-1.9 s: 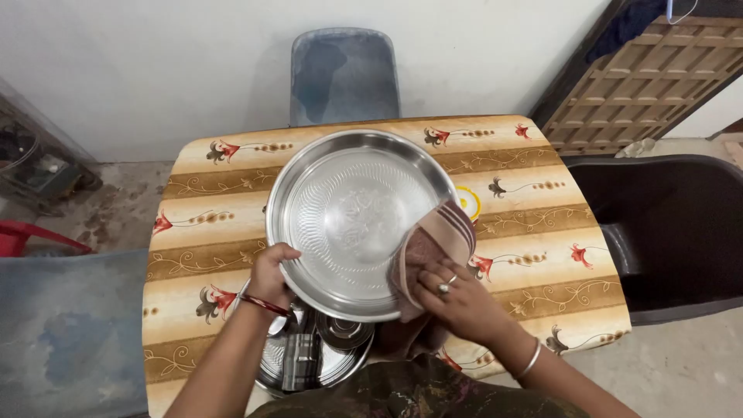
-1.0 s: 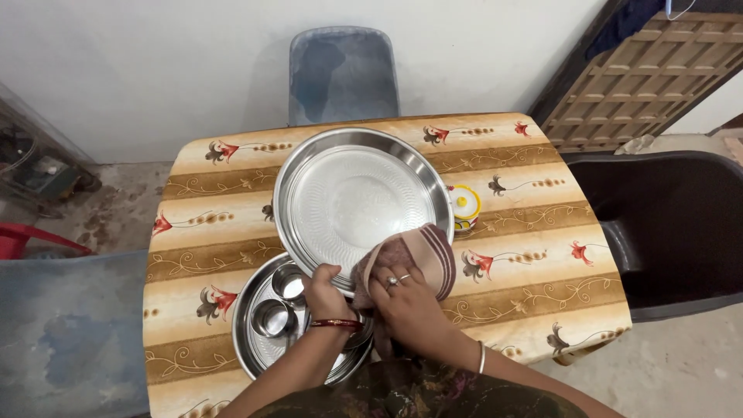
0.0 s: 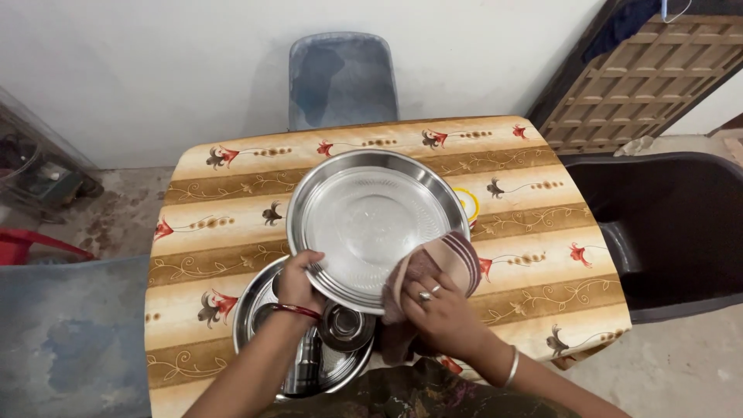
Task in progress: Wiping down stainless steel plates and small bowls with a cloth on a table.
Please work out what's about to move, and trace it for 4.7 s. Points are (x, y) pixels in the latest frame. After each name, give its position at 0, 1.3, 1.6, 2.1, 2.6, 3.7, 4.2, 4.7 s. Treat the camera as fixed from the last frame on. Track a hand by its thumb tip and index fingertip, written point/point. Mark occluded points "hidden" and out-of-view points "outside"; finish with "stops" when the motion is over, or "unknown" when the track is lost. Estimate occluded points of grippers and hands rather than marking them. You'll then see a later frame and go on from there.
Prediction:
large round steel plate: (378, 231) (378, 229) (378, 227) (371, 228) (376, 221) (372, 218) (362, 218) (371, 217)
brown striped cloth: (427, 286) (410, 290) (427, 283) (436, 269) (413, 285) (424, 278) (419, 268) (410, 277)
left hand: (317, 251)/(324, 249) (323, 262)/(322, 263) (311, 248)/(318, 249) (301, 247)/(308, 243) (320, 255)/(318, 250) (302, 237)/(306, 236) (296, 235)/(291, 240) (306, 241)/(307, 240)
right hand: (413, 311)/(404, 293) (379, 325)/(375, 298) (415, 310)/(403, 295) (428, 307)/(421, 294) (387, 315)/(383, 296) (411, 307)/(396, 292) (408, 304)/(400, 284) (392, 309)/(378, 289)

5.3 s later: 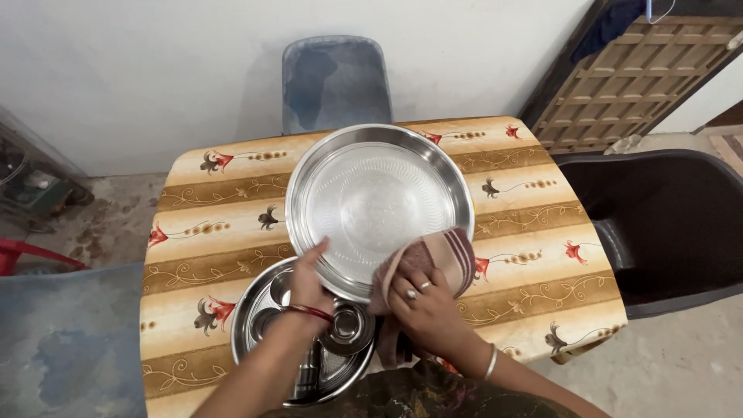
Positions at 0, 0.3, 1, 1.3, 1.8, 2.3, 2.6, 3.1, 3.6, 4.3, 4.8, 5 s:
large round steel plate: (380, 216) (377, 214) (375, 220) (377, 223) (376, 234) (380, 226) (367, 228) (383, 231) (390, 223) (401, 230) (411, 233) (408, 235)
brown striped cloth: (421, 279) (410, 282) (429, 272) (404, 290) (424, 288) (414, 291) (425, 276) (401, 293) (423, 281) (434, 267) (421, 269) (427, 271)
left hand: (326, 238)/(338, 239) (320, 247)/(335, 247) (305, 229)/(313, 236) (326, 253)/(334, 256) (314, 243)/(328, 247) (331, 265)/(331, 267) (308, 259)/(316, 258) (334, 259)/(325, 265) (354, 282)/(352, 260) (358, 290)/(358, 271) stops
right hand: (395, 303)/(386, 283) (389, 309)/(379, 292) (421, 305)/(407, 282) (380, 315)/(371, 291) (421, 314)/(408, 295) (398, 309)/(386, 295) (430, 299)/(412, 286) (385, 320)/(381, 310) (427, 226)/(423, 220) (422, 219)/(409, 188) (381, 233)/(375, 197) (401, 220)/(398, 192)

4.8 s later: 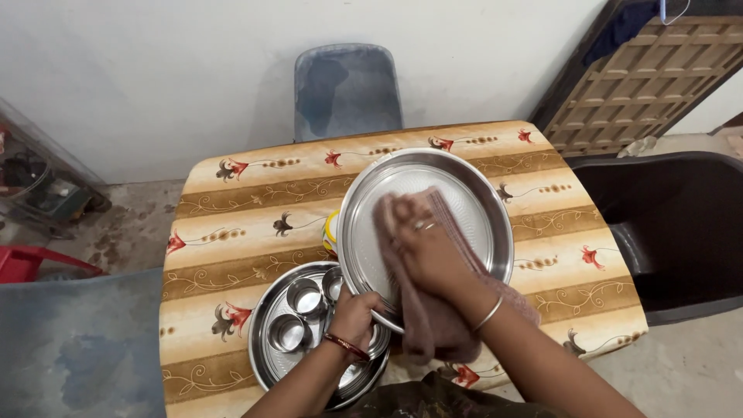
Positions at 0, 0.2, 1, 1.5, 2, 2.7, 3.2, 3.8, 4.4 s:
brown striped cloth: (437, 279) (442, 280) (430, 293) (448, 285) (434, 287) (437, 288) (425, 299) (424, 296) (424, 290)
left hand: (377, 300)/(374, 277) (376, 301)/(374, 277) (376, 278)/(375, 271) (378, 284)/(375, 272) (374, 280)/(372, 270) (370, 276)/(369, 269) (362, 267)/(371, 264) (360, 266)/(369, 263) (361, 263)/(366, 260)
right hand: (396, 242)/(389, 207) (415, 229)/(411, 201) (382, 254)/(381, 208) (424, 223)/(427, 189) (409, 246)/(401, 219) (402, 251)/(403, 207) (372, 286)/(361, 253) (373, 285)/(365, 253) (376, 270)/(371, 236)

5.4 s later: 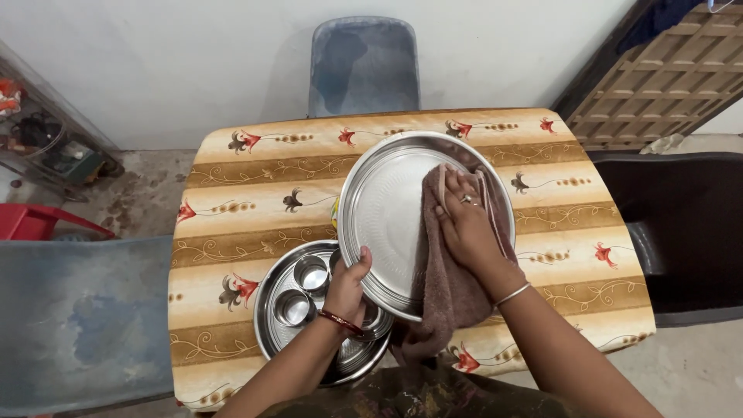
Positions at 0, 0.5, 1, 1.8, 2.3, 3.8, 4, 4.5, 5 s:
brown striped cloth: (455, 267) (437, 274) (430, 276) (441, 272) (425, 281) (450, 266) (429, 276) (445, 262) (446, 270)
left hand: (367, 247)/(375, 242) (368, 246)/(375, 244) (369, 251)/(375, 248) (370, 251)/(370, 250) (372, 254)/(370, 249) (380, 255)/(368, 254) (379, 251)/(372, 244) (371, 246)/(365, 241) (367, 250)/(370, 244)
right hand: (435, 209)/(437, 177) (397, 239)/(388, 205) (387, 243)/(377, 210) (415, 230)/(411, 197) (379, 261)/(365, 223) (433, 218)/(435, 183) (391, 249)/(385, 214) (427, 214)/(432, 182) (430, 230)/(422, 207)

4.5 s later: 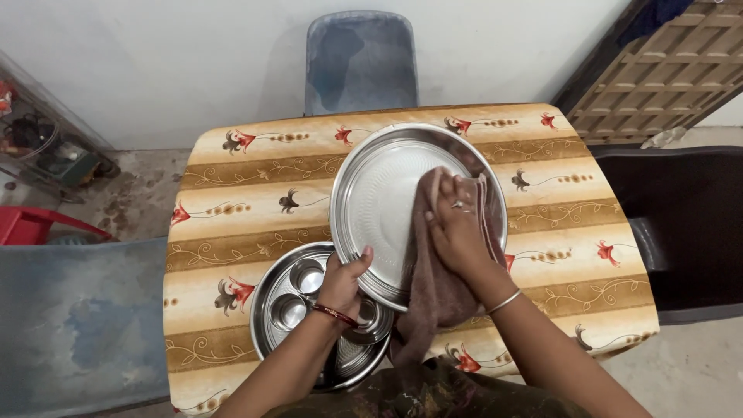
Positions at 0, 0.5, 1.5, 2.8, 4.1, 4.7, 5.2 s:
large round steel plate: (418, 218) (418, 226) (422, 223) (411, 212) (403, 200) (389, 185) (386, 204)
brown striped cloth: (446, 264) (447, 271) (430, 277) (427, 277) (441, 264) (407, 289) (409, 295)
left hand: (371, 248)/(364, 242) (366, 252)/(370, 245) (369, 246)/(376, 243) (363, 237)/(365, 232) (345, 232)/(351, 230) (325, 219)/(339, 223) (328, 226)/(339, 237)
right hand: (427, 215)/(432, 182) (430, 231)/(422, 208) (390, 257)/(387, 244) (393, 252)/(385, 225) (451, 220)/(439, 194) (394, 290)/(385, 257) (388, 291)/(381, 273)

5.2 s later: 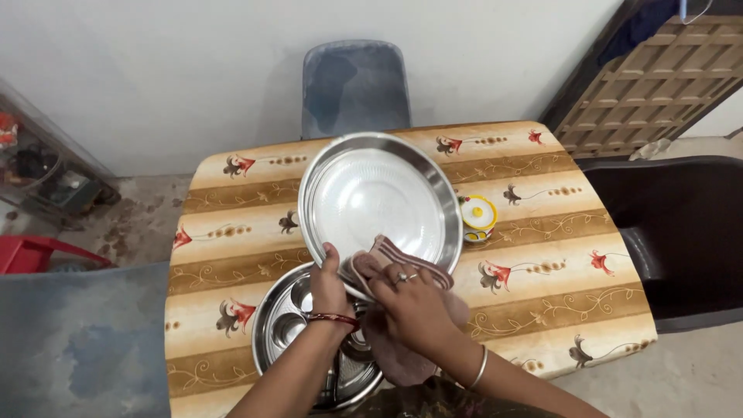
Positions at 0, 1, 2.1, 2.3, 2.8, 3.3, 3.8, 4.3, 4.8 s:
large round steel plate: (381, 218) (379, 238) (388, 233) (379, 233) (394, 246) (394, 244) (389, 248) (421, 236) (426, 227)
brown striped cloth: (406, 307) (408, 316) (403, 311) (410, 312) (405, 318) (408, 323) (422, 321) (482, 253) (435, 237)
left hand: (325, 241)/(337, 252) (335, 260)/(343, 259) (353, 274)/(349, 254) (324, 271)/(326, 250) (354, 276)/(347, 264) (364, 280)/(354, 262) (332, 255)/(327, 242) (392, 283)/(390, 257) (398, 269)/(397, 238)
right hand: (386, 303)/(378, 286) (406, 317)/(393, 300) (402, 314)/(384, 291) (406, 327)/(398, 305) (399, 331)/(386, 302) (400, 318)/(385, 292) (437, 320)/(416, 300) (528, 202)/(519, 182) (436, 250)/(414, 236)

